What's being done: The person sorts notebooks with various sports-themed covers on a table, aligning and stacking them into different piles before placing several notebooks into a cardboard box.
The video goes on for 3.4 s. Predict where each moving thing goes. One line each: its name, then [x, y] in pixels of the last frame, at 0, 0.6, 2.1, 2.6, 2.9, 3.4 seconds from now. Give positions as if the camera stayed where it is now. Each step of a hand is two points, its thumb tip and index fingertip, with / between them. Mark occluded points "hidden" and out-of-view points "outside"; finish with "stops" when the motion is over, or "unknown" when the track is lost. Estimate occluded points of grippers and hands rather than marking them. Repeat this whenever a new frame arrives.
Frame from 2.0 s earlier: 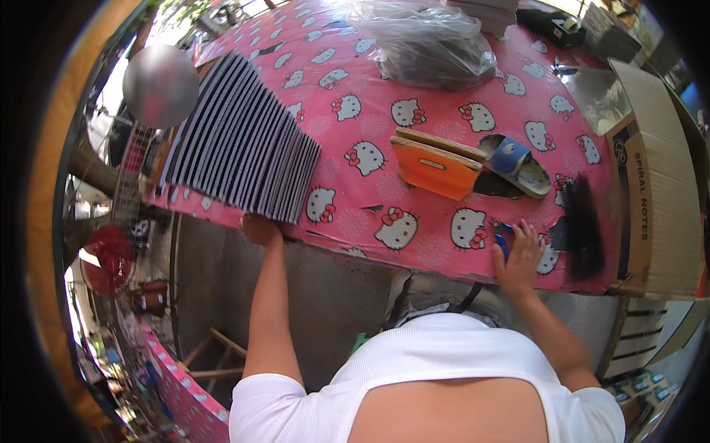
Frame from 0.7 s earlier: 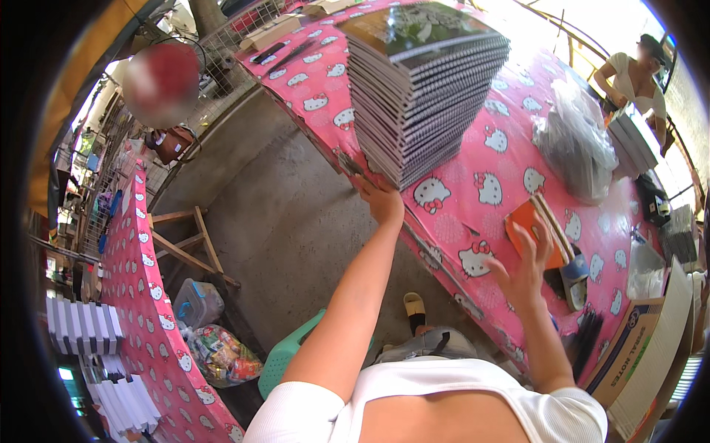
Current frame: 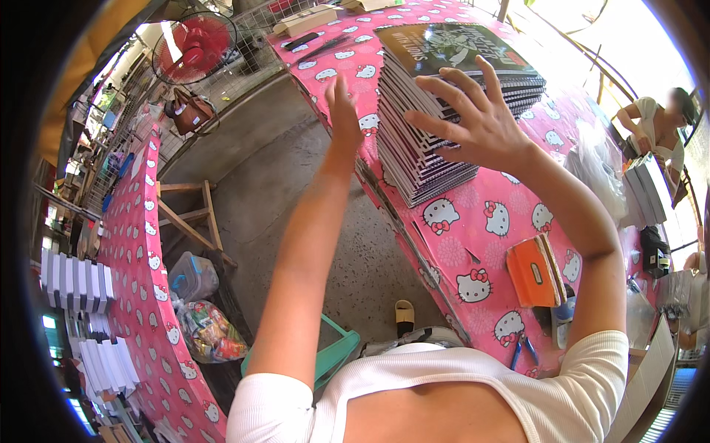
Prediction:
stack of black Jiu Jitsu notebooks: [457, 73] [478, 90] [368, 5] [336, 19] [337, 53] [337, 61]
left hand: [343, 80]/[343, 83] [434, 43]/[432, 63] [357, 15]/[394, 12] [313, 30]/[336, 13] [312, 70]/[326, 59] [312, 77]/[328, 71]
right hand: [444, 151]/[403, 118] [506, 165]/[511, 134] [353, 15]/outside [333, 53]/[344, 49] [324, 84]/[361, 58] [321, 93]/[364, 62]

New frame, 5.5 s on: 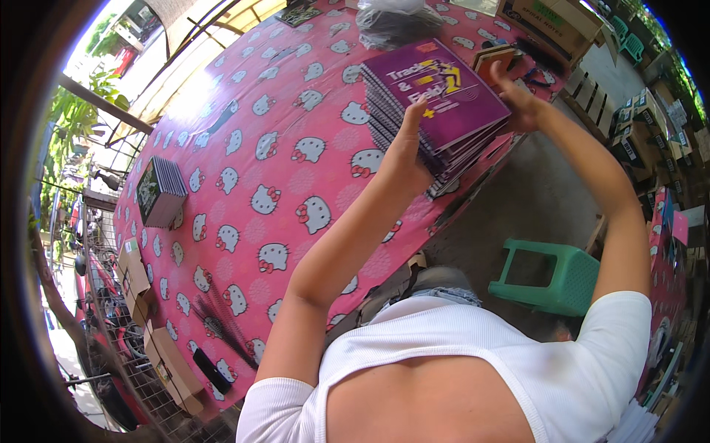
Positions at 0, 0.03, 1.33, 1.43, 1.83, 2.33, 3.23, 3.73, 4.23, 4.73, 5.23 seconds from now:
stack of purple Track & Field notebooks: [435, 102] [439, 100] [408, 104] [399, 110] [402, 99] [387, 162] [311, 288] [296, 288] [297, 274] [314, 272] [270, 230]
single black Savage basketball notebook: hidden hidden hidden hidden hidden hidden [267, 253] [261, 259] [263, 244] [278, 242] hidden
left hand: [429, 98]/[450, 110] [433, 98]/[452, 106] [379, 117]/[399, 119] [376, 124]/[396, 123] [399, 119]/[406, 114] [359, 214]/[368, 172] [301, 338]/[226, 301] [293, 343]/[230, 298] [293, 336]/[224, 294] [312, 328]/[253, 300] [263, 276]/[240, 249]
right hand: [500, 64]/[473, 98] [494, 62]/[465, 95] [465, 57]/[447, 101] [472, 56]/[446, 106] [446, 77]/[438, 98] [461, 203]/[463, 103] [355, 279]/[311, 231] [347, 274]/[270, 221] [361, 280]/[304, 248] [340, 275]/[315, 260] [278, 234]/[269, 210]

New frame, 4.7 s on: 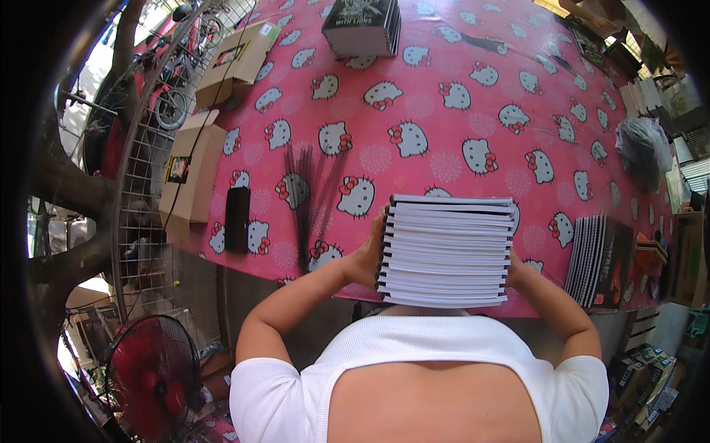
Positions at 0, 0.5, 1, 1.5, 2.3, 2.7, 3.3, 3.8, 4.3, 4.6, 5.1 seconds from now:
stack of purple Track & Field notebooks: [447, 251] [446, 178] [438, 23] [426, 27] [417, 15] stops
stack of black Savage basketball notebooks: [599, 261] [599, 261] [599, 261] [599, 261] [599, 261] [599, 261] [598, 259] [602, 276] [596, 298] [593, 302] [553, 239]
left hand: [394, 290]/[382, 224] [407, 209]/[396, 157] [421, 0]/[420, 6] [328, 20]/[350, 34] [326, 14]/[327, 41] [392, 77]/[380, 86] [579, 244]/[554, 229] [596, 257]/[584, 248] [599, 279]/[590, 282] [585, 277]/[581, 266] [510, 263]/[529, 222]
right hand: [467, 277]/[462, 246] [470, 201]/[473, 169] [468, 15]/[454, 19] [453, 12]/[447, 26] outside/[432, 10] [523, 133]/[518, 116] [635, 270]/[605, 261] [622, 293]/[597, 275] [592, 318]/[583, 305] [581, 329]/[599, 315] [521, 297]/[534, 267]

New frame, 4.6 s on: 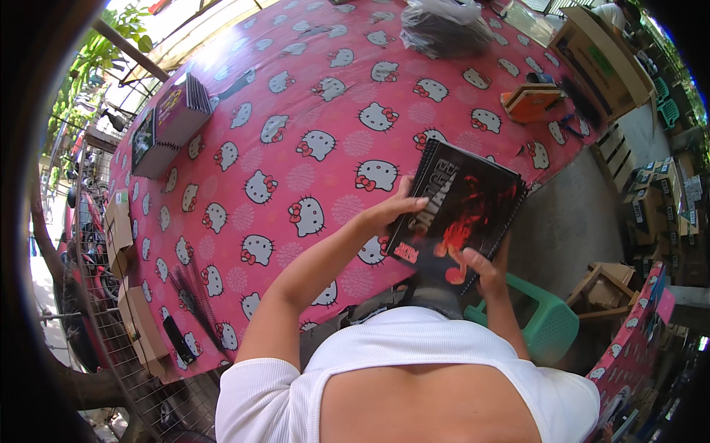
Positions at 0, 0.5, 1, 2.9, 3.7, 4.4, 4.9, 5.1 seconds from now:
stack of black Savage basketball notebooks: [456, 216] [343, 202] [292, 202] [278, 204] [269, 220] [274, 218] [268, 207] [268, 207]
left hand: [424, 201]/[429, 188] [302, 261]/[299, 213] [282, 249]/[246, 196] [252, 196]/[264, 195] [208, 219]/[198, 204] [246, 242]/[242, 243] [159, 146]/[188, 153] [152, 128]/[179, 127]
right hand: [468, 253]/[492, 216] [378, 267]/[362, 235] [327, 244]/[311, 225] [306, 208]/[313, 212] [272, 129]/[278, 156] [271, 139]/[302, 174] [228, 68]/[236, 97] [202, 72]/[202, 105]

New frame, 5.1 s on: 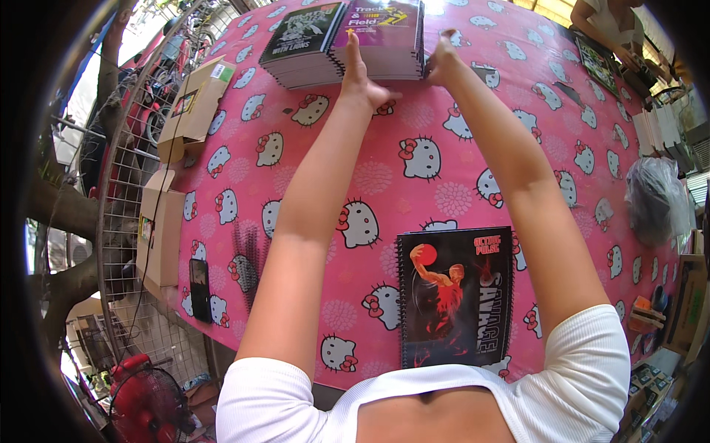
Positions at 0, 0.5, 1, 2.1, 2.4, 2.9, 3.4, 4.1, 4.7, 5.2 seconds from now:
stack of purple Track & Field notebooks: [382, 35] [379, 31] [382, 30] [387, 30] [408, 33] [391, 32] [391, 39] [404, 37] [388, 39] [388, 39]
single black Savage basketball notebook: hidden hidden [424, 70] [444, 62] [550, 61] [568, 161] [578, 157] [578, 157] [550, 147] [465, 308]
left hand: [349, 30]/[372, 54] [375, 14]/[406, 35] [378, 15]/[399, 31] [381, 17]/[394, 30] [374, 27]/[383, 38] [378, 34]/[360, 64] [383, 36]/[402, 44] [367, 17]/[386, 39] [350, 198]/[353, 200] [436, 295]/[384, 245]
right hand: [453, 21]/[415, 52] [465, 20]/[429, 45] [428, 65]/[434, 66] [445, 58]/[445, 59] [545, 72]/[544, 60] [587, 172]/[591, 170] [440, 38]/[418, 56] [461, 82]/[472, 80] [574, 181]/[573, 161] [523, 283]/[503, 294]

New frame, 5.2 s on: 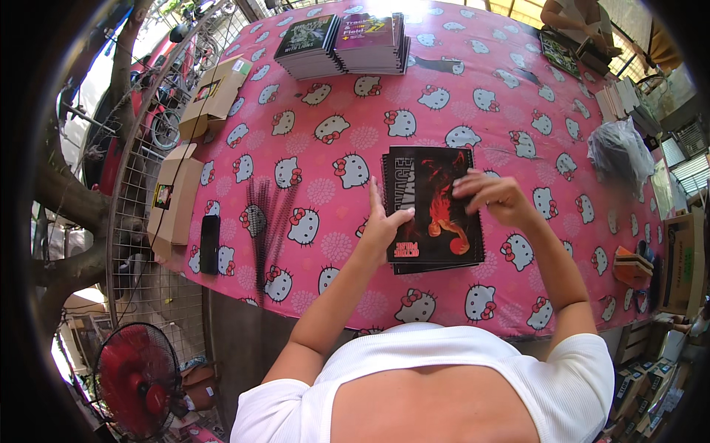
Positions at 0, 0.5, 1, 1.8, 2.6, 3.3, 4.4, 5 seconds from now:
stack of black Savage basketball notebooks: [430, 215] [433, 212] [440, 233] [428, 238] [452, 200] [430, 49] stops
single black Savage basketball notebook: [435, 206] [433, 208] [442, 231] [428, 237] [453, 194] [430, 34] stops
left hand: [413, 208]/[371, 182] [420, 258]/[419, 251] [432, 190]/[435, 188] [406, 238]/[418, 228] [434, 190]/[431, 171] [276, 45]/[279, 56] [390, 208]/[393, 202] [563, 268]/[562, 262]
right hand: [486, 200]/[468, 204] [453, 124]/[438, 167] [476, 296]/[462, 282] [480, 195]/[439, 210] [492, 187]/[475, 184] [458, 28]/[450, 35] [515, 245]/[531, 222] [522, 374]/[532, 368]

